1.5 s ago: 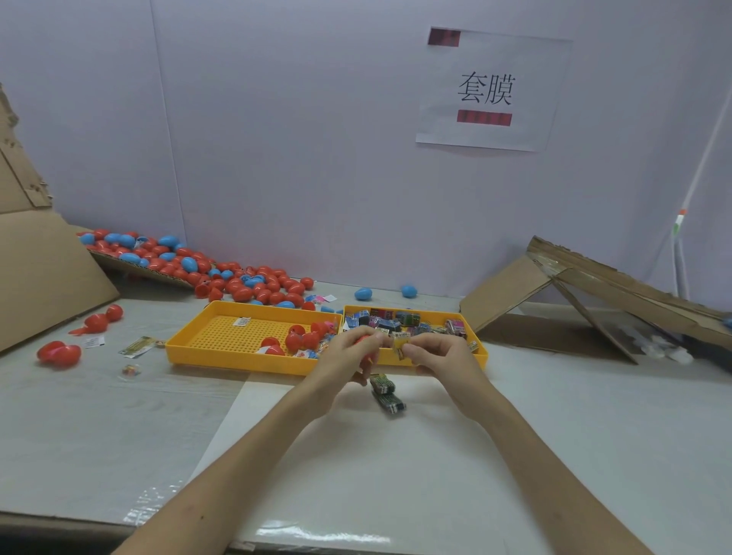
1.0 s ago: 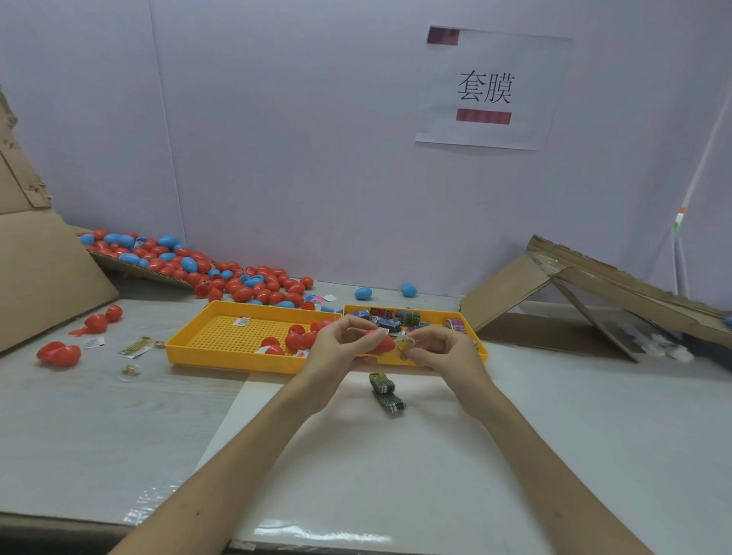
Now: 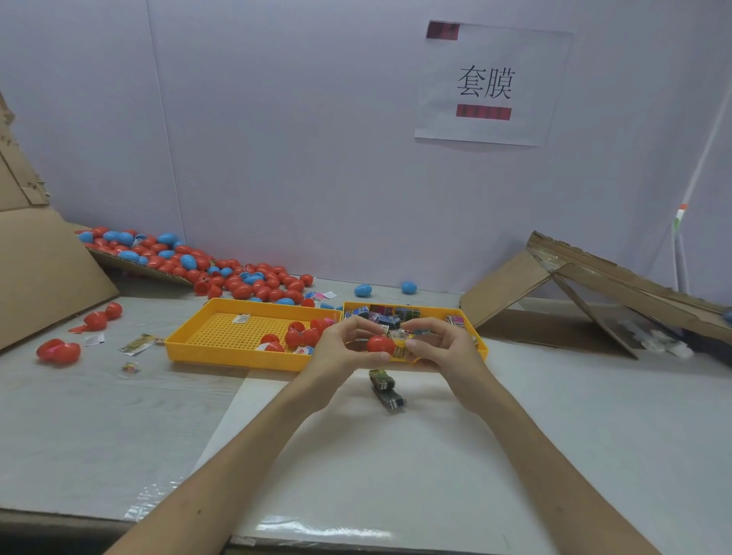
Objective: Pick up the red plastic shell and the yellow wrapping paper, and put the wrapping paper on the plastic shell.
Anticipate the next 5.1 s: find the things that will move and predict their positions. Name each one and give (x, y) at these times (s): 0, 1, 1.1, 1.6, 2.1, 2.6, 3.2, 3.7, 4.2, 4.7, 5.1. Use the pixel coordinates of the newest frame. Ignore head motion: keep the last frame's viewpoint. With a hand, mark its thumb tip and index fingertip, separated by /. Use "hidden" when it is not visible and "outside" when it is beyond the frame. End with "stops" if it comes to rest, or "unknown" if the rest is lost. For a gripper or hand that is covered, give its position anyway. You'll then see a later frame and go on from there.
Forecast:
left hand: (394, 358)/(386, 334) (393, 349)/(391, 331) (393, 351)/(392, 330) (392, 351)/(393, 331) (394, 354)/(398, 333) (394, 341)/(392, 327) (393, 335)/(390, 335) (390, 340)/(389, 330) (392, 343)/(395, 330) (395, 357)/(396, 335) (398, 366)/(398, 336)
right hand: (403, 343)/(401, 329) (398, 347)/(401, 343) (397, 346)/(400, 342) (397, 348)/(402, 344) (395, 348)/(399, 345) (391, 348)/(395, 322) (390, 353)/(397, 317) (398, 337)/(392, 335) (400, 343)/(394, 336) (401, 341)/(393, 339) (400, 342)/(394, 342)

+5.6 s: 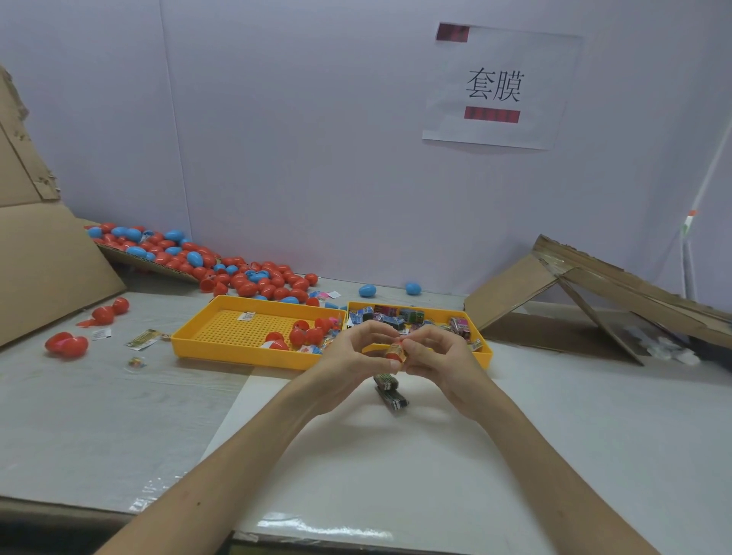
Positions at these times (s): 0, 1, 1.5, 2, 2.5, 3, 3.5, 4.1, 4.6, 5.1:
red plastic egg shell: (396, 351) (397, 356) (396, 354) (396, 361) (396, 344) (400, 349) (403, 341) (406, 338) (402, 344) (404, 344)
yellow printed wrapper sleeve: (397, 351) (397, 357) (396, 356) (396, 360) (395, 346) (400, 350) (402, 342) stops
left hand: (401, 368)/(402, 338) (402, 380)/(403, 337) (401, 379)/(404, 336) (400, 382)/(405, 342) (405, 357)/(399, 327) (410, 363)/(406, 332) (405, 350)/(408, 326) (403, 346)/(408, 330) (397, 339)/(408, 334) (396, 340)/(407, 333)
right hand: (402, 343)/(399, 343) (400, 346)/(403, 349) (404, 336)/(400, 342) (399, 345)/(404, 353) (405, 337)/(396, 331) (406, 341)/(401, 336) (412, 334)/(402, 329) (418, 325)/(402, 328) stops

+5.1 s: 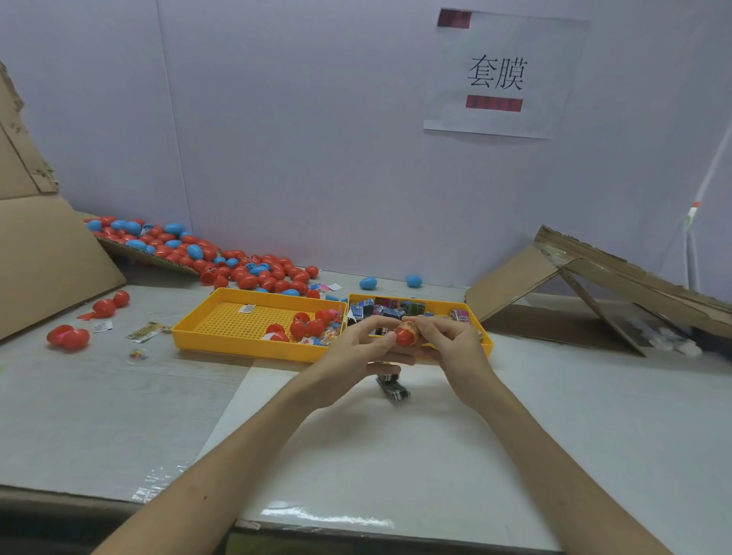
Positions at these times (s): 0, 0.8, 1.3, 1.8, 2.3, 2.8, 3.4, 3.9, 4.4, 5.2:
left hand: (397, 331)/(408, 324) (404, 336)/(414, 332) (393, 327)/(412, 330) (391, 327)/(411, 334) (397, 328)/(401, 321) (398, 328)/(401, 313) (401, 329)/(409, 323) (402, 332)/(410, 325) (401, 333)/(412, 325) (388, 319)/(413, 336)
right hand: (416, 320)/(402, 322) (412, 323)/(403, 329) (410, 319)/(394, 317) (407, 329)/(399, 312) (404, 327)/(407, 319) (408, 332)/(407, 332) (413, 335)/(410, 339) (414, 336)/(409, 337) (414, 338)/(411, 340) (398, 329)/(399, 314)

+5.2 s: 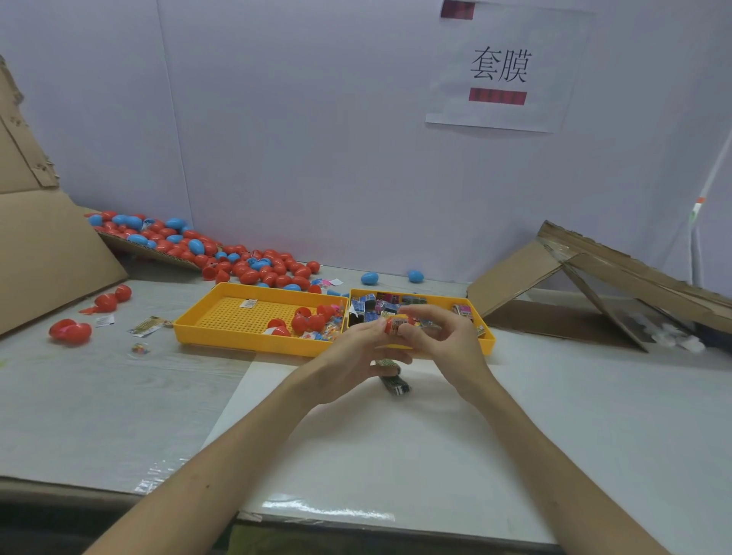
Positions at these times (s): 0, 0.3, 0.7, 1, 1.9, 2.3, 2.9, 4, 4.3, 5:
red plastic egg shell: (397, 327) (396, 329) (397, 323) (392, 323) (391, 328) (390, 331) (396, 325) (395, 330) (395, 325) (418, 310)
yellow printed wrapper sleeve: (397, 327) (396, 329) (397, 323) (396, 323) (387, 329) (387, 331) (391, 324) (392, 327) (393, 322) (420, 311)
left hand: (390, 314)/(415, 331) (386, 315)/(416, 343) (385, 309)/(418, 326) (382, 309)/(415, 331) (379, 316)/(407, 330) (378, 319)/(402, 332) (396, 317)/(407, 310) (401, 326)/(415, 318) (402, 321)/(413, 313) (383, 361)/(405, 364)
right hand: (400, 323)/(401, 309) (404, 325)/(399, 310) (394, 334)/(395, 313) (397, 333)/(393, 316) (391, 336)/(389, 311) (397, 339)/(395, 316) (401, 327)/(399, 303) (404, 335)/(400, 315) (407, 325)/(399, 314) (435, 304)/(420, 307)

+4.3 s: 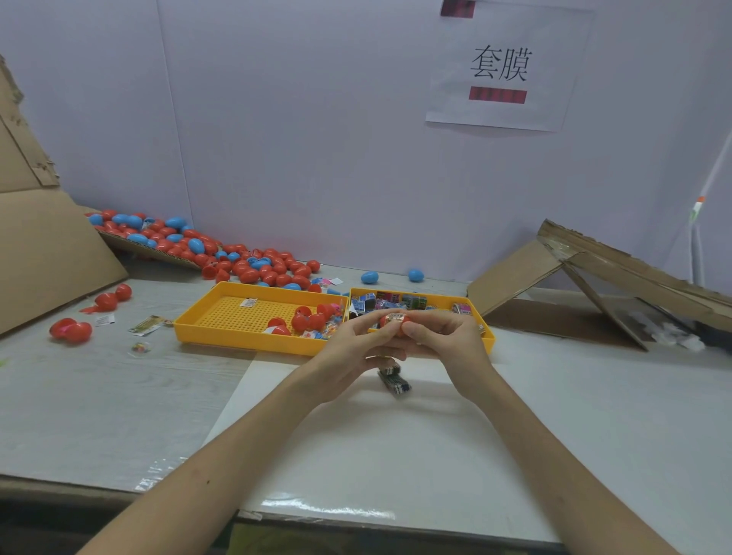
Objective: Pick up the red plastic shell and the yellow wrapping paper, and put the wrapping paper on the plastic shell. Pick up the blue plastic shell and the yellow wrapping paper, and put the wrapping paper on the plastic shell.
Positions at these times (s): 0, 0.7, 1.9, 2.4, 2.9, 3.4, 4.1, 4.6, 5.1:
red plastic egg shell: (395, 324) (418, 309) (421, 307) (565, 307) outside stops
yellow printed wrapper sleeve: (393, 320) (420, 310) (423, 310) hidden hidden hidden hidden hidden hidden
yellow printed wrapper sleeve: (389, 370) (385, 364) (393, 366) (379, 368) (392, 362) (384, 353) (384, 348) (390, 351) (392, 352)
stack of dark green wrappers: (397, 383) (397, 383) (397, 383) (397, 383) (414, 373) (404, 375) (403, 375) (406, 378) (410, 378)
left hand: (402, 320)/(413, 312) (383, 360)/(405, 363) (396, 369)/(408, 354) (372, 372)/(404, 355) (373, 353)/(399, 348) (363, 343)/(387, 340) (366, 337)/(389, 335) (374, 341)/(396, 337) (374, 342)/(397, 338)
right hand: (407, 324)/(399, 312) (435, 302)/(420, 306) (431, 307)/(424, 307) (498, 254)/(487, 253) (412, 384)/(406, 353) (407, 382)/(405, 376) (407, 379)/(408, 372) (405, 381)/(398, 361) (408, 384)/(399, 377)

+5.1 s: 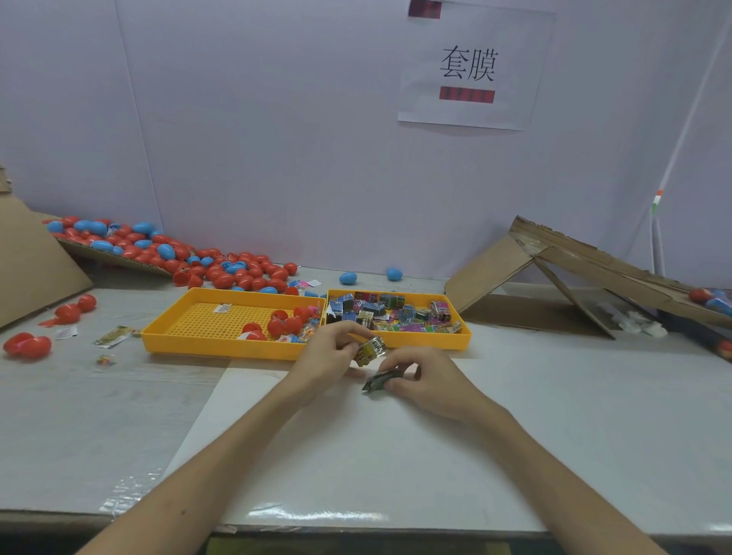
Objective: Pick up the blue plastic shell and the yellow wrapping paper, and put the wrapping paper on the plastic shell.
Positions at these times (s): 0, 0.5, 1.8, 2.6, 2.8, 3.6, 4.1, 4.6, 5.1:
yellow printed wrapper sleeve: (368, 352) (367, 353) hidden (356, 363) (354, 366) (356, 365) (355, 365) (360, 346) (370, 356)
stack of dark green wrappers: (381, 379) (381, 374) (376, 377) (381, 372) (380, 372) (380, 373) (378, 375) (421, 310) (427, 313)
left hand: (351, 343)/(374, 339) (352, 344)/(372, 340) (374, 328)/(374, 330) (376, 368)/(372, 363) (374, 371)/(372, 365) (373, 374)/(370, 368) (375, 375)/(369, 374) (383, 366)/(377, 335) (370, 363)/(377, 342)
right hand: (387, 384)/(377, 378) (387, 372)/(373, 362) (389, 374)/(387, 372) (391, 373)/(389, 371) (390, 374)/(385, 368) (388, 374)/(382, 366) (387, 375)/(382, 373) (427, 312)/(430, 310) (426, 326)/(427, 324)

